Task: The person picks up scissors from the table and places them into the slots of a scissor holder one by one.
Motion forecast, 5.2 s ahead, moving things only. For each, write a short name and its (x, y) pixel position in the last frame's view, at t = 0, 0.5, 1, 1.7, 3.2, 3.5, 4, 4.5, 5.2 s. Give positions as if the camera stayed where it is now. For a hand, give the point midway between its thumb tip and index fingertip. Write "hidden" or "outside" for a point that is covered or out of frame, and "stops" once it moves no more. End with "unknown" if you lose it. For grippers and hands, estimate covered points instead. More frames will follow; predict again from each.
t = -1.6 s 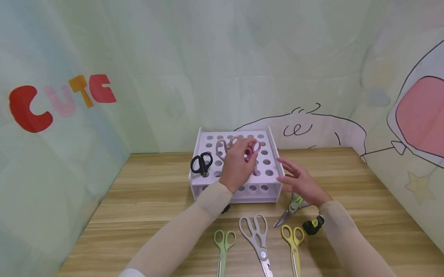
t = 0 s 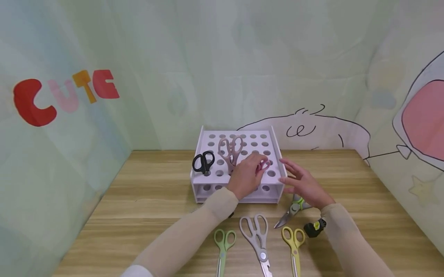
light green scissors: (223, 251) (223, 251) (223, 251) (223, 251) (221, 255) (221, 254) (220, 253) (215, 237) (208, 195)
left hand: (257, 164) (257, 165) (250, 166) (226, 187) (218, 238) (219, 236) (220, 237) (215, 223) (205, 181)

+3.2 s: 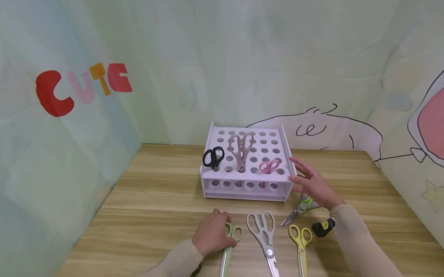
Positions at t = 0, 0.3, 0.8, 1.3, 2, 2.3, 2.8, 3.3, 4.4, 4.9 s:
light green scissors: (228, 249) (228, 248) (228, 246) (224, 231) (219, 190) (216, 172) (205, 140) (200, 131) (208, 141) (215, 145)
left hand: (225, 233) (226, 231) (227, 231) (223, 218) (215, 176) (210, 158) (195, 128) (188, 119) (200, 131) (210, 141)

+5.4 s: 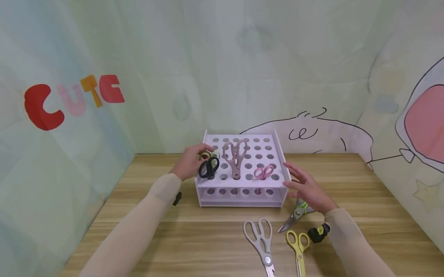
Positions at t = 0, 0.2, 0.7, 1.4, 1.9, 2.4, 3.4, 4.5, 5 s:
large white kitchen scissors: (265, 253) (265, 253) (265, 253) (265, 253) (265, 253) (265, 253) (265, 253) (265, 253) (249, 245)
left hand: (204, 155) (204, 157) (203, 159) (201, 150) (199, 141) (210, 157) (234, 207) (252, 228) (249, 227)

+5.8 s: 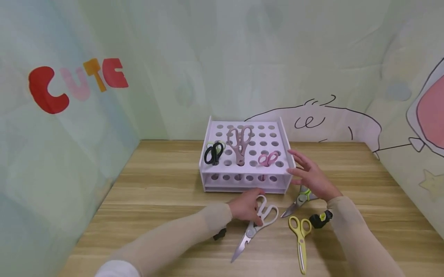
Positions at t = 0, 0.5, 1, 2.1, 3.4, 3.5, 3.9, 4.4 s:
large white kitchen scissors: (253, 227) (255, 233) (260, 228) (245, 173) (215, 104) (217, 106) (228, 120) (232, 128)
left hand: (255, 209) (259, 214) (255, 204) (231, 145) (186, 93) (189, 94) (205, 102) (219, 112)

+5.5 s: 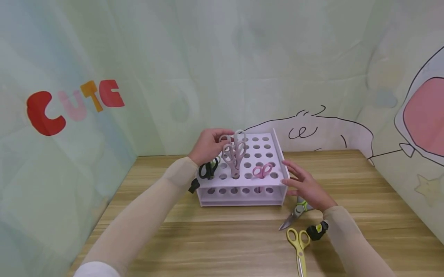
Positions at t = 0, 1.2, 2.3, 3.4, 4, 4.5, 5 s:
left hand: (224, 138) (218, 138) (223, 143) (200, 140) (193, 163) (196, 166) (197, 171)

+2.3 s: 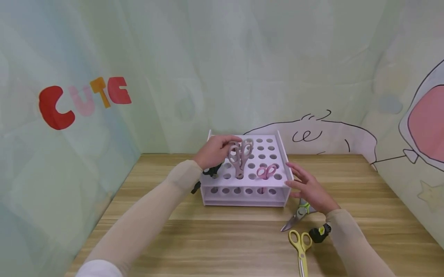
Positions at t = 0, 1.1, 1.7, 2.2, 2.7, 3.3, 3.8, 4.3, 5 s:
left hand: (230, 143) (208, 139) (199, 162) (202, 166) (203, 170) stops
right hand: (277, 170) (278, 170) (278, 170) (277, 169) (283, 173) (294, 207) (292, 229) (291, 236) (291, 232)

